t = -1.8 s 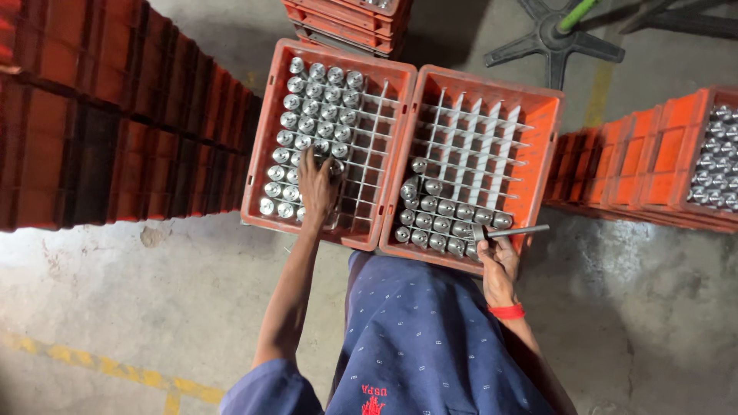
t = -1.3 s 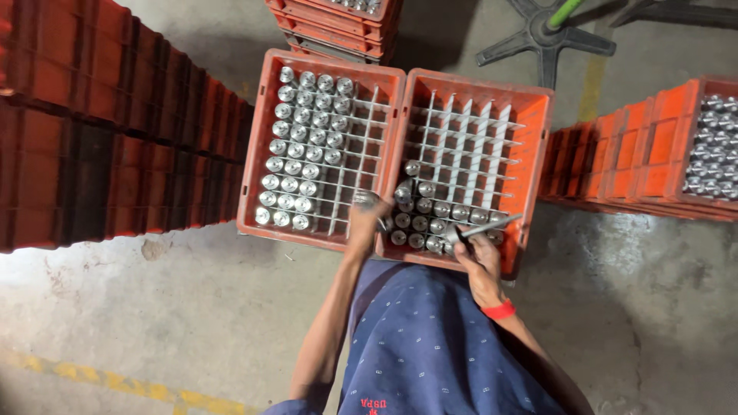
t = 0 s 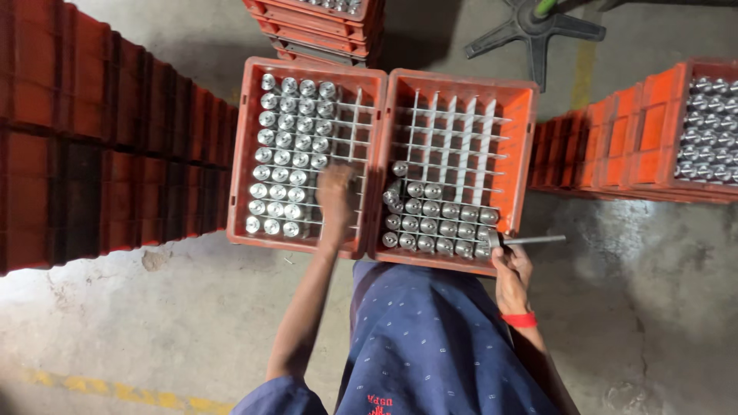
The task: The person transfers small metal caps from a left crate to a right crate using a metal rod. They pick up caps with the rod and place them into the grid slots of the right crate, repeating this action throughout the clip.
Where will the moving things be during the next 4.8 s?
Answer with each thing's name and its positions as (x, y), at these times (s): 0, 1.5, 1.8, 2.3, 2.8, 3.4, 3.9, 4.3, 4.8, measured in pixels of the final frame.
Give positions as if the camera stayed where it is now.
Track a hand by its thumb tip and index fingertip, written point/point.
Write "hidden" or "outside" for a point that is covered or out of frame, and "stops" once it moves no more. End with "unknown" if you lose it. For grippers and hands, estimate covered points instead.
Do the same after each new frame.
metal rod tool with round head: (519, 241) (516, 215) (529, 223) (515, 240) (485, 225) (478, 224) (535, 227) (520, 240) (499, 234)
small silver metal cap: (318, 161) (439, 222) (450, 191) (457, 192) stops
small silver metal cap: (321, 144) (321, 144) (321, 144) (324, 143) (361, 186) (449, 247) (471, 194) stops
small silver metal cap: (324, 127) (324, 127) (324, 127) (324, 127) (324, 127) (324, 127) (324, 127) (326, 126) (344, 166)
left hand: (346, 181)/(353, 165) (443, 237)/(433, 209) (430, 207)/(449, 187) (336, 148)/(319, 133) (384, 188)/(379, 193) (450, 264)/(441, 243) (442, 209)/(459, 195) (336, 127)/(315, 109) (356, 172)/(355, 164)
right hand: (494, 250)/(497, 236) (491, 228)/(495, 211) (503, 233)/(507, 217) (489, 249)/(493, 234) (460, 240)/(465, 220) (456, 251)/(456, 230) (508, 235)/(512, 220) (495, 248)/(498, 237) (472, 246)/(475, 230)

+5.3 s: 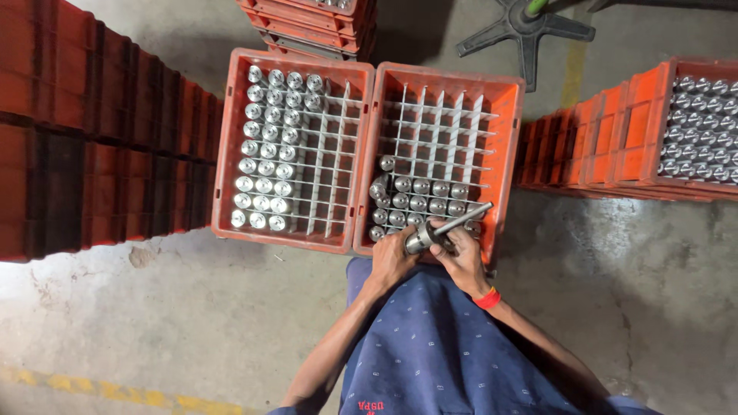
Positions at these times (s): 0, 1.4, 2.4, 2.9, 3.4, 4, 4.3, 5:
metal rod tool with round head: (453, 224) (508, 236) (480, 229) (458, 228) (512, 206) (508, 253) (512, 267) (444, 225)
small silver metal cap: (416, 242) (483, 193) stops
small silver metal cap: (312, 101) (312, 101) (367, 155) (416, 243) (406, 169) stops
small silver metal cap: (314, 82) (314, 82) (314, 82) (314, 82) (314, 82) (328, 80) (322, 88) (412, 239)
left hand: (422, 252)/(416, 237) (385, 192)/(400, 175) (399, 168)/(388, 171) (424, 256)/(424, 236) (396, 181)/(410, 158) (340, 85)/(319, 63) (338, 102)/(318, 86) (420, 252)/(417, 231)
right hand: (431, 246)/(433, 222) (484, 245)/(487, 233) (456, 244)/(460, 228) (435, 251)/(438, 224) (486, 219)/(490, 206) (483, 260)/(489, 245) (488, 272)/(495, 258) (423, 246)/(426, 222)

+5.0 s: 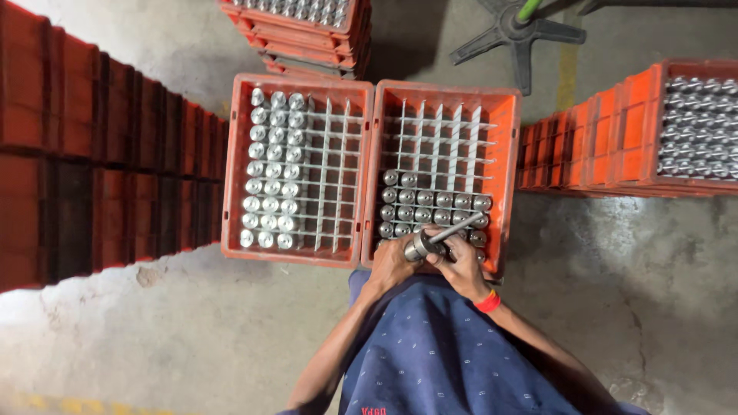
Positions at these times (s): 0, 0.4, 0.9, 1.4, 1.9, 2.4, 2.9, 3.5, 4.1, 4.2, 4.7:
metal rod tool with round head: (446, 233) (497, 203) (493, 232) (475, 224) (448, 222) (469, 227) (504, 223) (480, 222) (448, 214) (451, 220) (507, 215)
small silver metal cap: (415, 249) (412, 215) (422, 179) stops
small silver metal cap: (286, 224) (286, 224) (286, 224) (285, 224) (384, 235) (437, 252) (443, 180) stops
small silver metal cap: (285, 241) (285, 241) (285, 241) (285, 241) (285, 241) (285, 241) (285, 241) (282, 241) (394, 238) (415, 247) (446, 224)
left hand: (424, 260)/(420, 240) (417, 229)/(400, 201) (382, 215)/(388, 195) (304, 223)/(287, 213) (394, 237)/(387, 219) (441, 267)/(432, 246) (419, 203)/(428, 181) (303, 230)/(281, 234) (399, 243)/(395, 227) (416, 255)/(409, 240) (450, 237)/(438, 213)
right hand: (427, 255)/(428, 231) (472, 216)/(474, 200) (470, 243)/(473, 230) (453, 240)/(455, 224) (429, 243)/(430, 223) (452, 249)/(450, 231) (480, 234)/(482, 223) (458, 239)/(459, 221) (426, 237)/(425, 218) (430, 244)/(429, 222) (486, 225)/(487, 211)

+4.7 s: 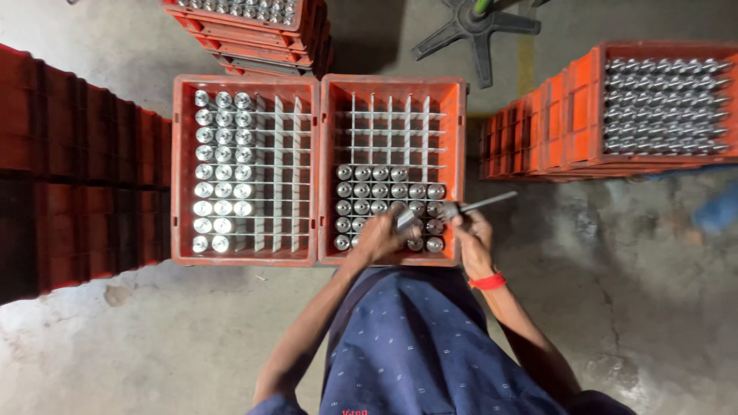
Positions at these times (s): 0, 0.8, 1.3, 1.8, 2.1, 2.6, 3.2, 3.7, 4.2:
metal rod tool with round head: (473, 206) (469, 217) (432, 220) (429, 236) (455, 220) (506, 210) (458, 206) (415, 213) (427, 227)
small silver metal cap: (406, 219) (416, 176) stops
small silver metal cap: (242, 209) (248, 212) (268, 222) (392, 256) (420, 243) (435, 176) (441, 175) stops
small silver metal cap: (223, 209) (223, 209) (223, 209) (223, 209) (223, 209) (223, 209) (215, 212) (310, 222) (391, 251)
left hand: (418, 232)/(406, 209) (265, 214)/(248, 200) (301, 208)/(298, 206) (403, 270)/(401, 250) (429, 263)/(428, 243) (420, 203)/(430, 175) (250, 205)/(230, 191) (338, 220)/(334, 219) (401, 260)/(392, 243)
right hand: (453, 218)/(453, 204) (450, 233)/(450, 219) (415, 241)/(414, 226) (410, 262)/(409, 235) (438, 242)/(436, 224) (486, 221)/(488, 206) (441, 225)/(441, 208) (396, 237)/(396, 217) (410, 255)/(407, 228)

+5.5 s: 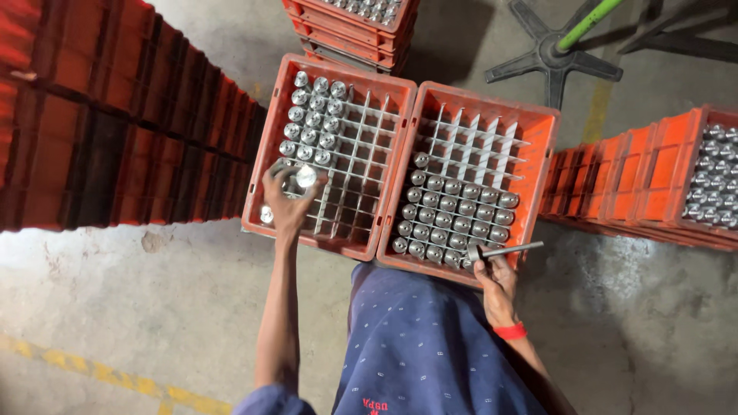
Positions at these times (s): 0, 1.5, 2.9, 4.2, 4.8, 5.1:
metal rod tool with round head: (500, 250) (517, 251) (473, 252) (500, 239) (474, 231) (483, 241)
small silver metal cap: (306, 178) (436, 164) stops
small silver metal cap: (297, 170) (297, 170) (440, 266) (453, 167) stops
small silver metal cap: (289, 202) (289, 202) (289, 202) (282, 212) (429, 247) (450, 257)
left hand: (317, 186)/(298, 172) (402, 192)/(414, 175) (447, 284)/(445, 262) (298, 207)/(282, 199) (422, 258)/(423, 235) (451, 276)/(445, 255)
right hand: (474, 263)/(479, 246) (490, 262)/(496, 243) (452, 276)/(453, 253) (475, 255)/(481, 237) (449, 251)/(451, 228) (460, 264)/(462, 243)

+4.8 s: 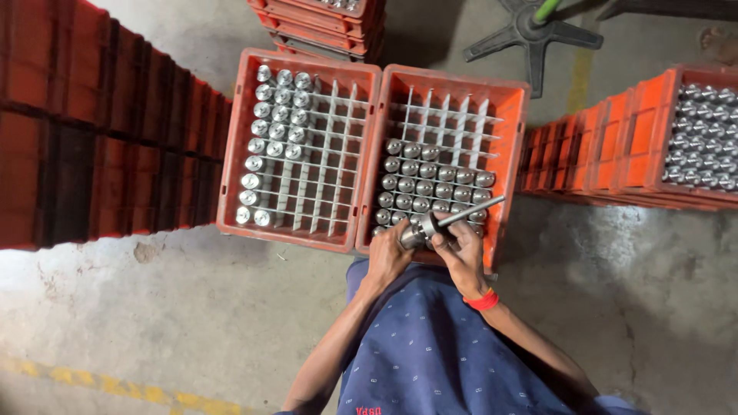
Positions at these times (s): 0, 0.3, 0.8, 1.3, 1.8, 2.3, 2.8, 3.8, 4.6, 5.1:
metal rod tool with round head: (458, 216) (469, 225) (518, 221) (500, 228) (487, 235) (460, 220) (525, 216) (488, 218) (459, 225) (546, 211)
small silver metal cap: (412, 236) (433, 245) (446, 154) stops
small silver metal cap: (262, 218) (262, 218) (262, 218) (264, 219) (241, 221) (416, 240) (448, 196) (468, 157) stops
small silver metal cap: (247, 197) (247, 197) (247, 197) (247, 197) (247, 197) (247, 197) (247, 197) (253, 200) (421, 244) (479, 164)
left hand: (410, 247)/(409, 224) (440, 263)/(433, 242) (429, 168)/(452, 147) (275, 217)/(255, 205) (252, 227)/(237, 214) (421, 255)/(416, 238) (449, 207)/(440, 182) (267, 196)/(251, 187) (426, 258)/(425, 239) (462, 183)/(472, 151)
right hand: (434, 238)/(435, 215) (448, 250)/(449, 229) (490, 232)/(497, 215) (476, 242)/(480, 225) (463, 248)/(467, 232) (436, 241)/(437, 219) (499, 225)/(505, 207) (464, 233)/(469, 216) (437, 249)/(437, 225) (518, 219)/(525, 204)

